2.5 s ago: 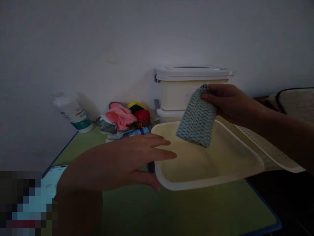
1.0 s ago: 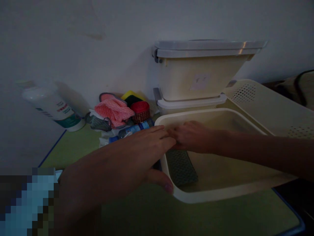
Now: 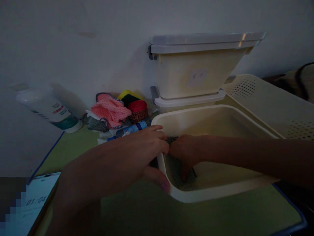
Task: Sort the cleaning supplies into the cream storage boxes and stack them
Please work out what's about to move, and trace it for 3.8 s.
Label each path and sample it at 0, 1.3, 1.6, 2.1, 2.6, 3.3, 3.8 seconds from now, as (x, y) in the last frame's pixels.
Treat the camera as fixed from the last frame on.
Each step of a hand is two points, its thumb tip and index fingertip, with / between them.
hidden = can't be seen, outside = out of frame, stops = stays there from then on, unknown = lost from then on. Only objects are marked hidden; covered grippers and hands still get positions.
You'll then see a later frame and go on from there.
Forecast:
blue-green woven scrubbing pad: (177, 169) (178, 166) (181, 164) (179, 158) (178, 153) stops
white fabric glove: (105, 136) (105, 136) (105, 136) (105, 136) (125, 147) (114, 144) (74, 156)
left hand: (168, 187)/(169, 162) (168, 180)/(166, 157) (166, 180)/(170, 159) (118, 160)/(124, 150) (119, 152)/(109, 134) (102, 145)/(99, 144) (25, 169)/(51, 147)
right hand: (183, 179)/(170, 156) (186, 177)/(166, 157) (181, 167)/(181, 161) unknown

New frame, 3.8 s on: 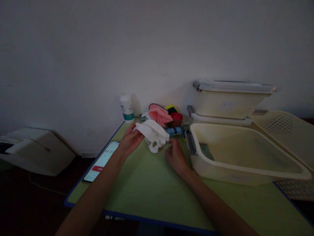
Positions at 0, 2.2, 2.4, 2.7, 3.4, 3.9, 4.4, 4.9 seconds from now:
yellow and green sponge: (171, 109) (171, 109) (171, 109) (171, 109) (172, 111) (175, 104) (176, 92) (166, 132)
white fabric glove: (152, 131) (161, 161) stops
left hand: (142, 128)/(142, 124) (147, 109)/(151, 98) unknown
right hand: (169, 149)/(167, 142) (163, 157)/(157, 154) (163, 157)/(158, 153) (163, 158)/(158, 153) (163, 159)/(159, 154) (163, 160)/(159, 153) (163, 158)/(159, 151) (163, 148)/(164, 136)

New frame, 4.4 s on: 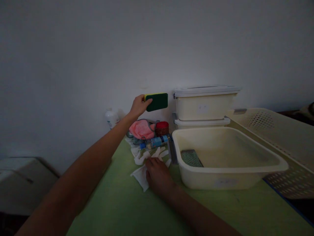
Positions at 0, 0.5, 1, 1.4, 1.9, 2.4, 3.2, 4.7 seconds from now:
yellow and green sponge: (156, 102) (150, 141) (150, 153) (149, 155) (148, 155) (148, 157) (145, 155) (138, 156)
left hand: (152, 100)/(150, 101) (141, 140)/(139, 137) (146, 161)/(138, 161) (141, 156)/(136, 162) (140, 158)/(138, 158) (145, 161)/(143, 158) (140, 157)/(141, 152) (135, 153)/(141, 155)
right hand: (148, 170)/(145, 163) (147, 159)/(148, 146) (154, 153)/(151, 149) (151, 154)/(150, 152) (153, 152)/(151, 153) (146, 159)/(149, 158) (146, 162)/(148, 157) (144, 166)/(143, 153)

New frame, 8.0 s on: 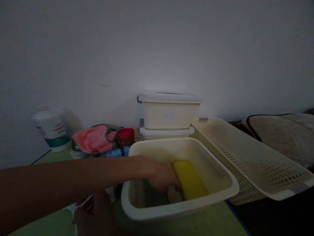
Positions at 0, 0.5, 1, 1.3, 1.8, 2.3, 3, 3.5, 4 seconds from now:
blue-green woven scrubbing pad: (154, 194) (151, 194) (147, 179) stops
white fabric glove: (78, 206) (78, 206) (78, 206) (78, 206) (104, 185) (96, 188) outside outside outside
left hand: (165, 189)/(174, 207) (160, 191)/(159, 201) (153, 138)/(160, 138) (98, 158)/(104, 157) (91, 191)/(98, 187) (88, 193)/(95, 188) outside outside outside

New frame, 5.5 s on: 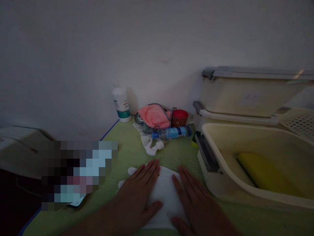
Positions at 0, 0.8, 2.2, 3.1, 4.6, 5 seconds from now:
white fabric glove: (163, 195) (157, 197) stops
white fabric glove: hidden hidden (154, 115) (159, 121) (153, 166) (164, 172)
pink cloth with dark trim: (155, 116) (155, 116) (76, 33) (182, 106) stops
left hand: (158, 200)/(161, 168) (159, 199)/(160, 168) (118, 60)/(119, 50) (151, 118)/(152, 115) (156, 162)/(159, 161) (160, 169)/(159, 151)

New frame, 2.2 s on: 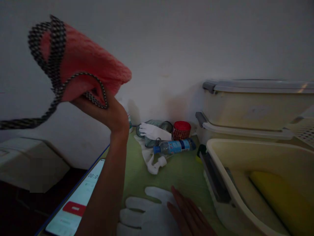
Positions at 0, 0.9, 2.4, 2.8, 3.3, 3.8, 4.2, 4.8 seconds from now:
white fabric glove: (155, 132) (160, 135) (153, 196) (166, 203) (163, 189) (162, 226) (162, 225) (161, 221)
pink cloth with dark trim: (81, 62) (184, 120) stops
left hand: (119, 83)/(121, 72) (153, 131)/(154, 128) (157, 190)/(161, 186) (162, 198)/(161, 174) (139, 216)/(146, 189) (156, 190)/(157, 184) (154, 191)/(150, 193) (156, 188)/(153, 186)
right hand: (180, 221)/(165, 204) (178, 220)/(168, 207) (180, 217)/(178, 184) (177, 213)/(179, 193) (180, 211)/(171, 199) (184, 210)/(177, 194) (188, 213)/(176, 216) (187, 211)/(179, 211)

